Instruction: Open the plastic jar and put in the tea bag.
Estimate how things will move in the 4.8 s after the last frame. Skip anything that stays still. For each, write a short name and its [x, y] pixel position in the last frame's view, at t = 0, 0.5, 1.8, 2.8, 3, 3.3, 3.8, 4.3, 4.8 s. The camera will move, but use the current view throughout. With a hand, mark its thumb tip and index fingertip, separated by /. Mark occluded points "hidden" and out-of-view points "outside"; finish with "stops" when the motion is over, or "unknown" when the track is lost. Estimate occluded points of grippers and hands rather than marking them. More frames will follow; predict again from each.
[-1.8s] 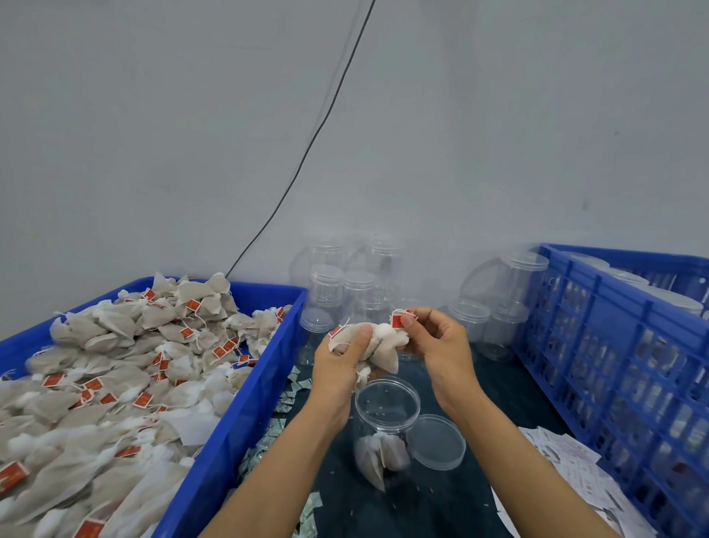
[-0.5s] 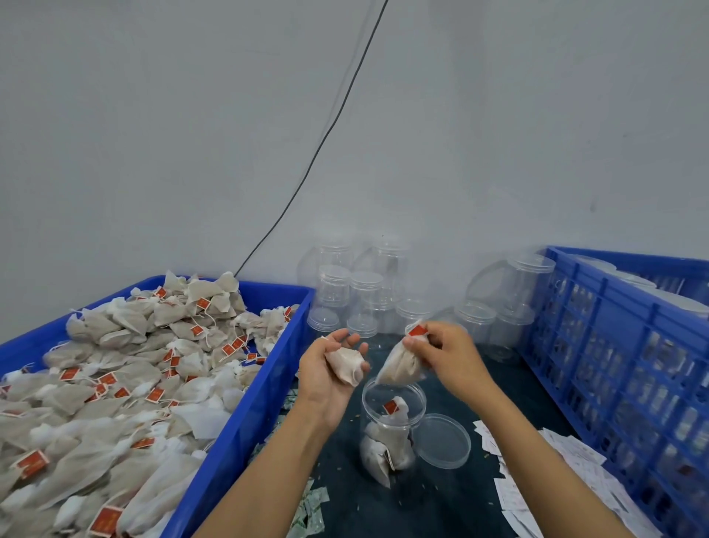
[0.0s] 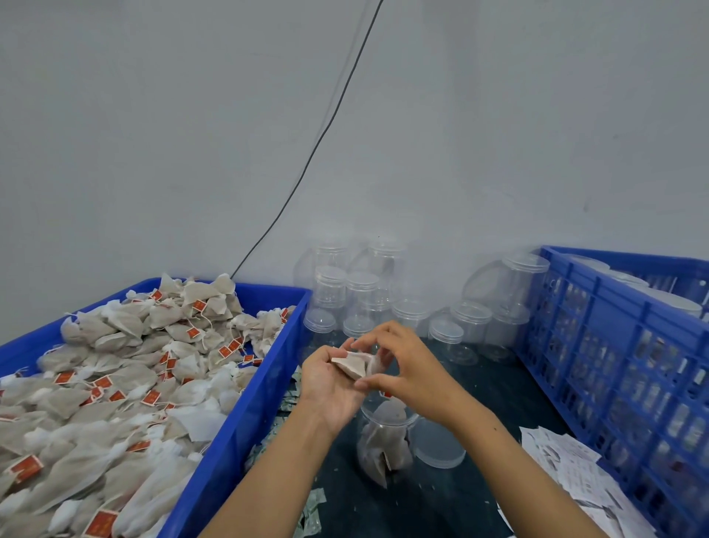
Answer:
small bunch of tea bags: [356, 365] [356, 369] [387, 409] [388, 423] [388, 423] [388, 423] [388, 423] [388, 423] hidden
small green sachet: hidden hidden hidden hidden [300, 375] [368, 342] [399, 409] [373, 406] [371, 407]
left hand: [354, 352]/[368, 332] [350, 346]/[368, 334] [307, 406]/[316, 390] [309, 395]/[312, 378] [310, 394]/[312, 382] [360, 347]/[374, 346] [395, 387]/[391, 383] [368, 360]/[373, 356] [409, 440]/[368, 384]
right hand: [351, 384]/[347, 348] [377, 378]/[371, 363] [386, 383]/[376, 385] [478, 417]/[451, 418] [491, 421]/[463, 417] [515, 425]/[493, 410] [481, 436]/[488, 421] [488, 427]/[488, 431] [481, 427]/[495, 445]

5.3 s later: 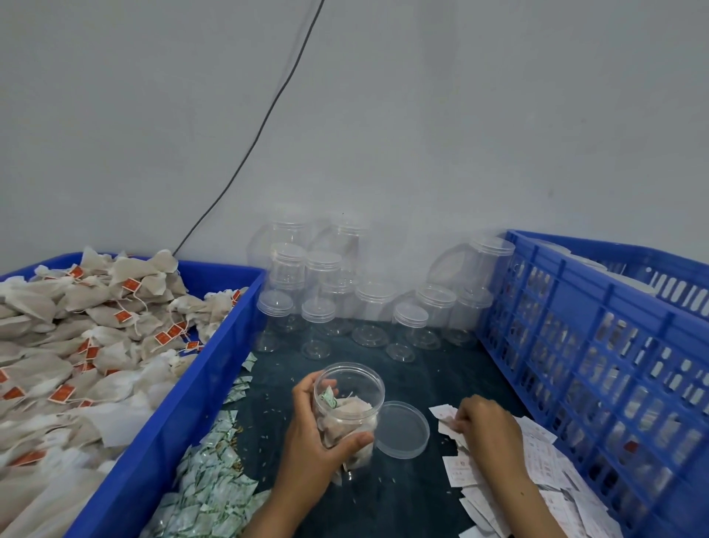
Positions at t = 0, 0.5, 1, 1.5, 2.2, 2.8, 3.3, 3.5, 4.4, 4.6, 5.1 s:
clear plastic jar: [348, 419] [346, 420] [347, 419] [347, 420] [352, 414] [355, 417] [352, 416] [354, 415] [352, 412] [367, 423] [363, 436]
clear round jar lid: [400, 429] [400, 429] [400, 429] [400, 429] [400, 429] [400, 429] [400, 424] [403, 401] [358, 374] [371, 371] [368, 368]
white printed paper label: [445, 416] [445, 416] [445, 416] [446, 418] [371, 371] [350, 437] [348, 432] [350, 434] [353, 423] [358, 421] [344, 409]
left hand: [377, 437]/[329, 372] [375, 438]/[331, 374] [376, 435]/[332, 372] [375, 433]/[332, 372] [385, 442]/[334, 371] [386, 446]/[332, 370] [381, 452]/[330, 382] [373, 460]/[334, 389] [371, 452]/[339, 371] [373, 451]/[356, 375] [362, 440]/[378, 412]
right hand: [447, 412]/[460, 424] [441, 437]/[443, 423] [440, 415]/[443, 414] [436, 422]/[440, 405] [373, 364]/[376, 379] [373, 347]/[365, 354] [376, 455]/[393, 379] [384, 436]/[401, 348] [341, 387]/[327, 348] [363, 383]/[341, 354] [366, 369]/[341, 351]

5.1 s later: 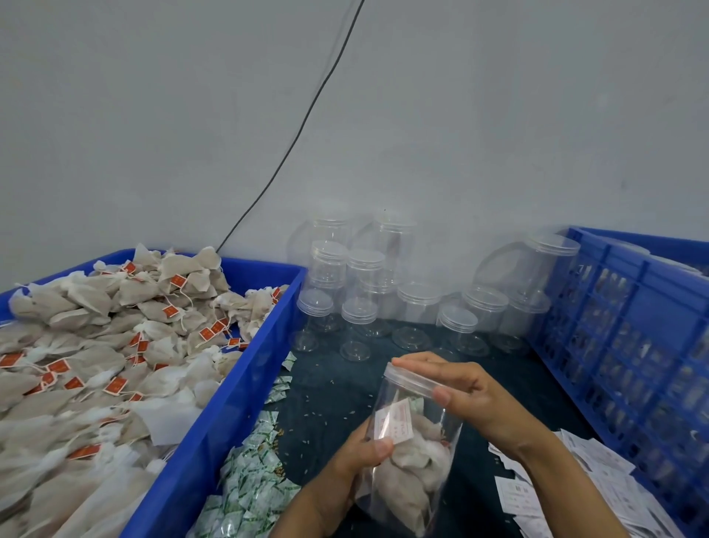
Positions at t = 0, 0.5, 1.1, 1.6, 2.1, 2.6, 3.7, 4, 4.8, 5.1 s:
clear plastic jar: [411, 451] [400, 424] [409, 425] [403, 418] [427, 407] outside outside outside outside hidden
clear round jar lid: [424, 382] [413, 379] [425, 386] [411, 375] [421, 361] [573, 267] outside outside outside outside
white printed paper label: [393, 423] [392, 437] [407, 448] [403, 440] [413, 430] [599, 348] hidden hidden hidden hidden
left hand: [415, 461]/[430, 427] [417, 460]/[383, 373] [428, 469]/[396, 384] [427, 458]/[393, 378] [443, 464]/[407, 374] [657, 379]/[578, 296] outside outside [510, 300]/[538, 272] [416, 292]/[428, 267]
right hand: [420, 381]/[390, 359] [393, 379]/[385, 334] [402, 419]/[397, 341] [380, 385]/[392, 338] [394, 379]/[412, 317] [603, 278]/[616, 201] outside outside [613, 238]/[609, 246] [493, 274]/[486, 276]

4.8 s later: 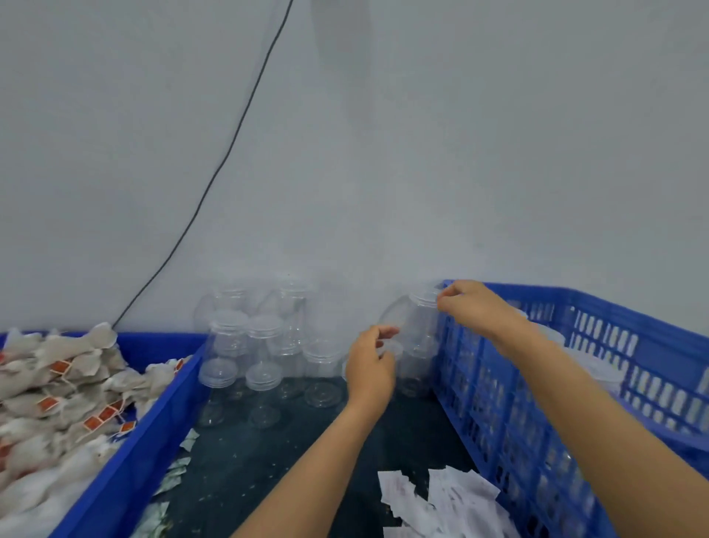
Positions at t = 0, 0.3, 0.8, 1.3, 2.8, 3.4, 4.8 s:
clear plastic jar: [291, 315] [291, 315] [291, 315] [278, 305] [310, 427] [290, 478] [299, 486]
clear round jar lid: [291, 289] [291, 289] [291, 289] [277, 286] [318, 392] [310, 446] [322, 445]
left hand: [382, 358]/[400, 333] [308, 357]/[316, 333] [326, 344]/[294, 322] [308, 338]/[273, 321] [335, 469]/[280, 408] [305, 533]/[278, 444] outside/[290, 459]
right hand: [440, 306]/[440, 311] [371, 334]/[366, 336] [343, 324]/[338, 319] [303, 310]/[299, 313] [287, 449]/[321, 401] [286, 453]/[299, 425] [332, 461]/[340, 422]

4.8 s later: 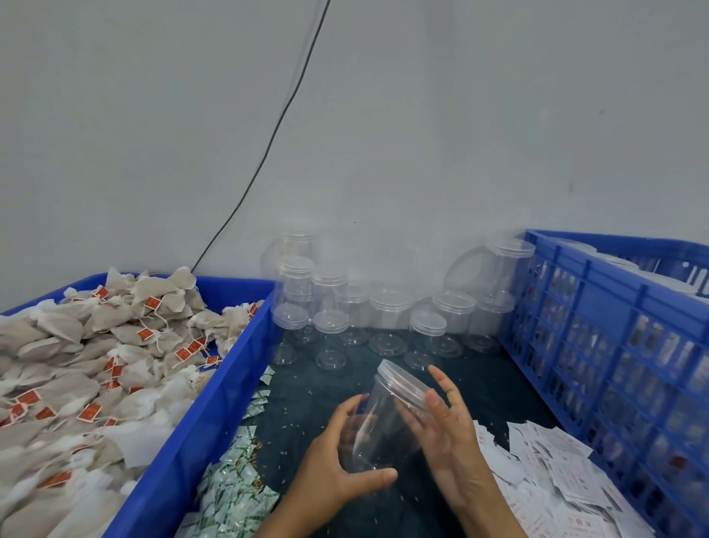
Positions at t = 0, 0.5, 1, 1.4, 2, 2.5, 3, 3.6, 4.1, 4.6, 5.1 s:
clear plastic jar: [387, 420] [390, 423] [365, 416] [366, 420] [351, 429] stops
clear round jar lid: [407, 385] [414, 388] [448, 389] [419, 426] [415, 444] stops
bunch of tea bags with red tags: hidden hidden hidden hidden hidden hidden hidden hidden [96, 373] [70, 354] [102, 350]
flat empty white tea pouch: hidden hidden hidden hidden [136, 444] [136, 444] [136, 444] [135, 407] [134, 382] [127, 397] [113, 402]
left hand: [402, 482]/[373, 396] [405, 482]/[371, 386] [382, 460]/[351, 392] [386, 463]/[350, 402] [356, 433]/[317, 356] [237, 350]/[232, 345] [57, 412]/[90, 375] [92, 410]/[99, 376] [94, 380]/[87, 366] [90, 345]/[76, 345] [111, 336]/[127, 331]
right hand: [419, 401]/[421, 365] [404, 396]/[424, 359] [424, 392]/[460, 363] [442, 397]/[424, 429] [424, 378]/[408, 370] [245, 339]/[220, 336] [167, 368]/[145, 359] [163, 419]/[140, 413] [157, 346]/[164, 332] [152, 342]/[150, 349] [156, 320]/[144, 325]

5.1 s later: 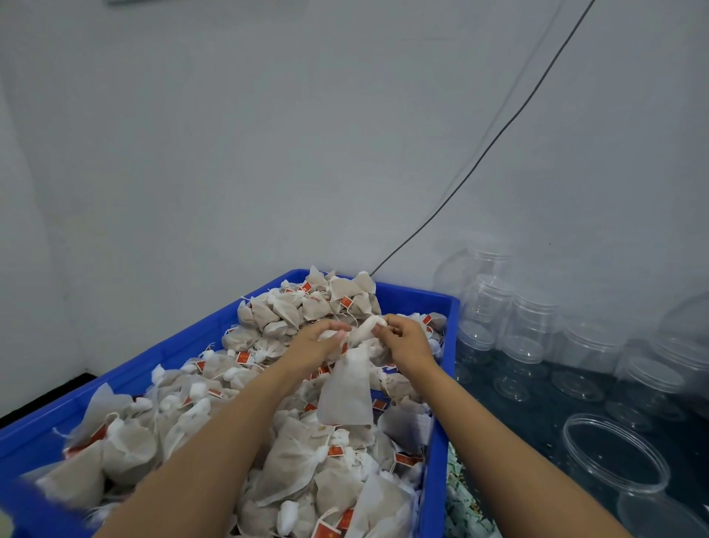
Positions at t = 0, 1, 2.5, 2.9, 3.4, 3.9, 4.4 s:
bunch of tea bags with red tags: [336, 342] [346, 348] [352, 323] [435, 322] [447, 323] [494, 336] [577, 372]
tea bag with red tag: hidden hidden [421, 316] [579, 340] [601, 441] [610, 515] [610, 515]
flat empty white tea pouch: [346, 389] [390, 408] [390, 408] [390, 408] hidden hidden hidden
small white paper slip: hidden hidden hidden hidden [465, 336] [530, 341] outside
left hand: [343, 330]/[354, 328] [361, 354]/[350, 352] [351, 309]/[348, 319] [438, 303]/[448, 319] [451, 301]/[453, 318] [507, 317]/[515, 330] [589, 366]/[599, 376]
right hand: [375, 322]/[369, 325] [361, 337]/[352, 336] [414, 297]/[420, 301] [593, 321]/[591, 322] [604, 416]/[603, 412] [554, 350]/[559, 335] outside

